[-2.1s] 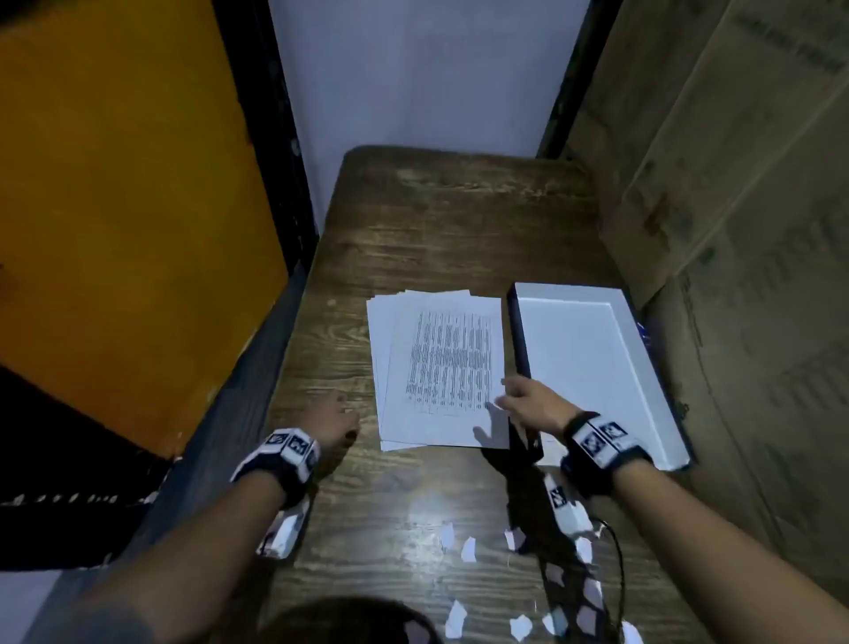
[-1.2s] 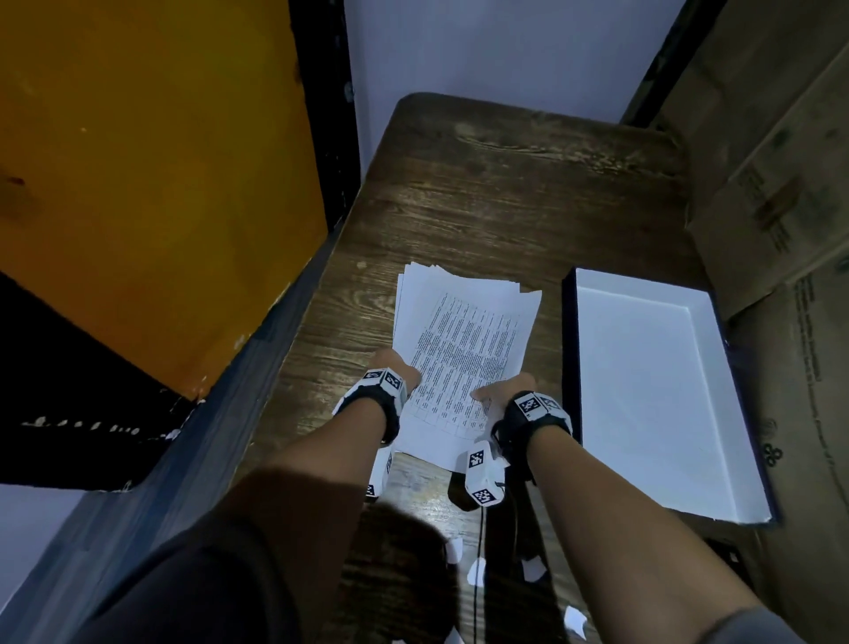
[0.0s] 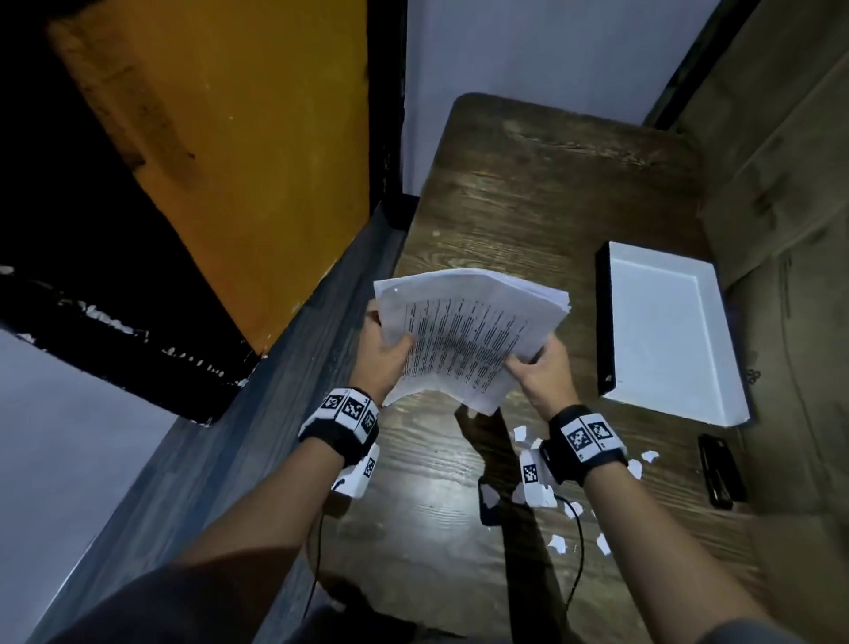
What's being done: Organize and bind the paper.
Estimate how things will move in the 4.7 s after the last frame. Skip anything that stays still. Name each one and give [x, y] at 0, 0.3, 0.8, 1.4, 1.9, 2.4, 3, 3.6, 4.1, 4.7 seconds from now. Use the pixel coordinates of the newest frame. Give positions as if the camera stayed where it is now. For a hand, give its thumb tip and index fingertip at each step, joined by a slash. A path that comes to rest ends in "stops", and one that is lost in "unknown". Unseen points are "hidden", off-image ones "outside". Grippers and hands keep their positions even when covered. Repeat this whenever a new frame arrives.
stack of printed paper: [464, 335] [450, 335] [460, 319] [448, 353] [454, 308] [456, 320] [463, 330] [456, 342] [430, 423] [434, 426]
left hand: [414, 333]/[407, 308] [393, 314]/[356, 273] [395, 325]/[388, 326] [373, 369]/[350, 368] [386, 299]/[382, 285] [447, 284]/[458, 262] [410, 331]/[401, 316] [404, 361]/[397, 343] [387, 411]/[387, 383] [404, 389]/[407, 377]
right hand: [503, 358]/[508, 332] [511, 329]/[500, 311] [541, 321]/[556, 277] [528, 371]/[532, 350] [534, 350]/[559, 316] [488, 319]/[491, 300] [500, 342]/[505, 322] [491, 378]/[485, 355] [471, 406]/[471, 379] [584, 403]/[589, 387]

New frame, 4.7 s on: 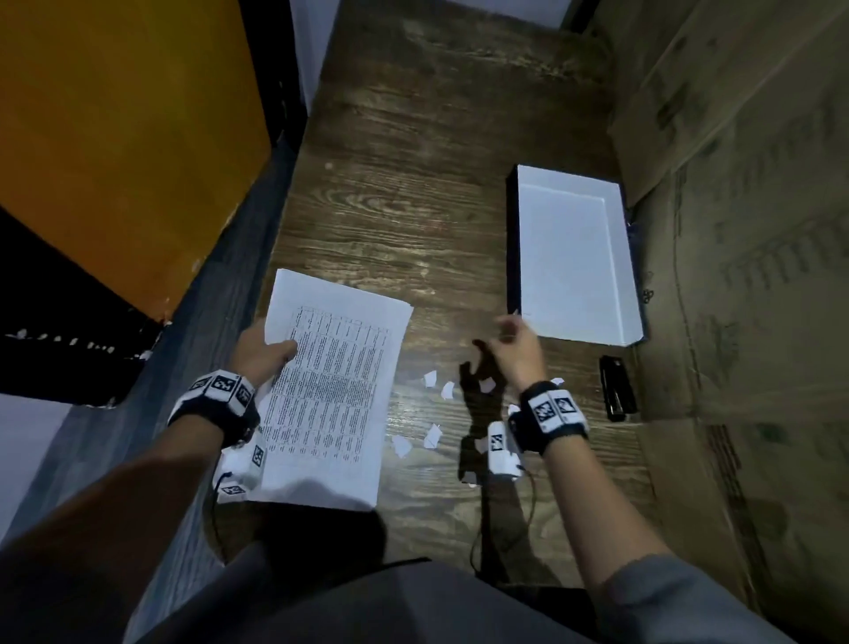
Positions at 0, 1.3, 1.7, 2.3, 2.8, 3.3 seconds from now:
stack of printed paper: [329, 388] [312, 403] [314, 405] [314, 402] [309, 406] [331, 381]
black stapler: [617, 388] [364, 266] [362, 267] [370, 272] [365, 275] [416, 268]
left hand: [291, 352]/[296, 337] [300, 355]/[303, 308] [307, 352]/[312, 306] [298, 349]/[307, 304] [303, 348]/[317, 307] [306, 344]/[312, 298]
right hand: [487, 342]/[493, 325] [355, 239]/[361, 241] [353, 240]/[363, 245] [356, 246]/[363, 249] [359, 236]/[363, 253] [396, 260]/[429, 250]

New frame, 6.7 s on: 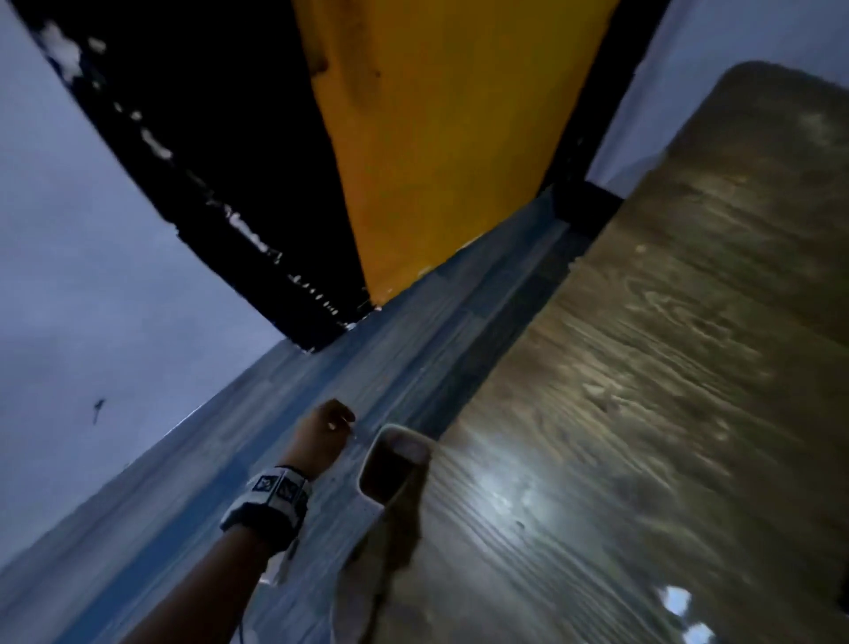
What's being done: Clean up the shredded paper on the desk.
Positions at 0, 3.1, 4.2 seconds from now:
small gray waste bin: [394, 465] hidden [388, 444]
white paper scraps: [687, 615] outside outside

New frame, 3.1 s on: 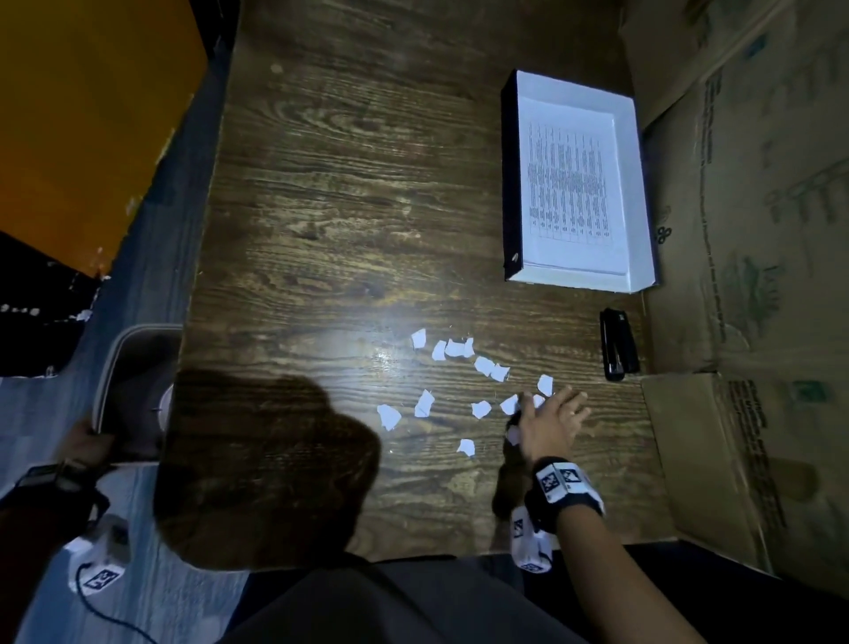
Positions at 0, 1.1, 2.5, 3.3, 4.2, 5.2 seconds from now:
white paper scraps: [471, 382] [430, 374] [401, 366] [406, 375] [311, 391] [246, 418]
right hand: [527, 395]/[552, 394] [494, 410]/[478, 439] [442, 338]/[479, 318] [338, 377]/[353, 334] [329, 377]/[319, 374] [319, 355]/[356, 321]

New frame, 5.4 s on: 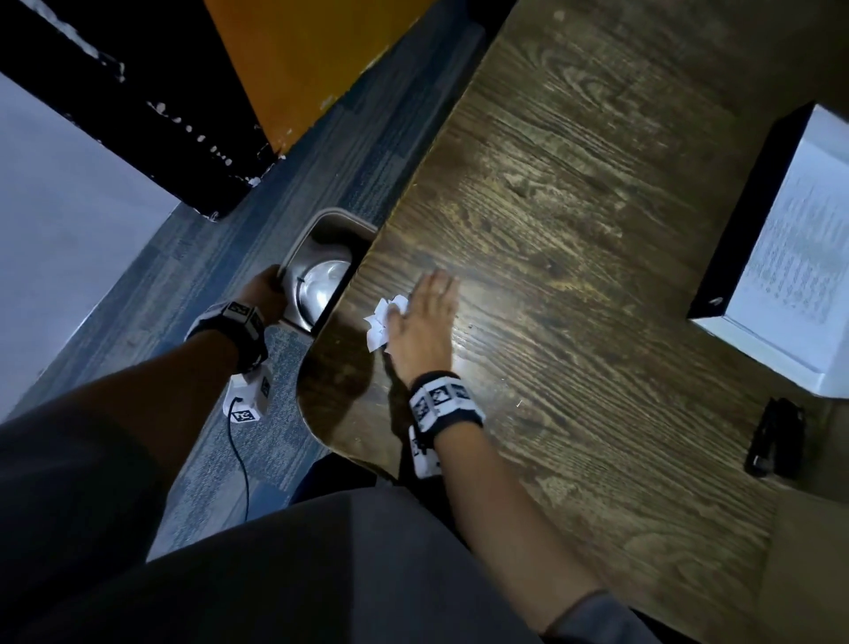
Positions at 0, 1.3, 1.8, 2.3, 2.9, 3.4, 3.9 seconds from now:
small gray waste bin: [326, 270] [323, 272] [320, 276] [321, 262] [314, 268] [317, 251] [312, 268]
white paper scraps: [386, 323] [386, 326] [342, 293] hidden hidden hidden hidden
left hand: [285, 294]/[286, 281] [270, 297]/[280, 282] [269, 297]/[276, 278] [277, 295]/[278, 280] [248, 292]/[264, 269] [258, 292]/[272, 270] [245, 286]/[259, 267]
right hand: [398, 303]/[433, 277] [428, 355]/[475, 333] [316, 316]/[363, 281] [289, 292]/[289, 286] [390, 283]/[438, 264] [273, 283]/[283, 294] [392, 317]/[434, 291]

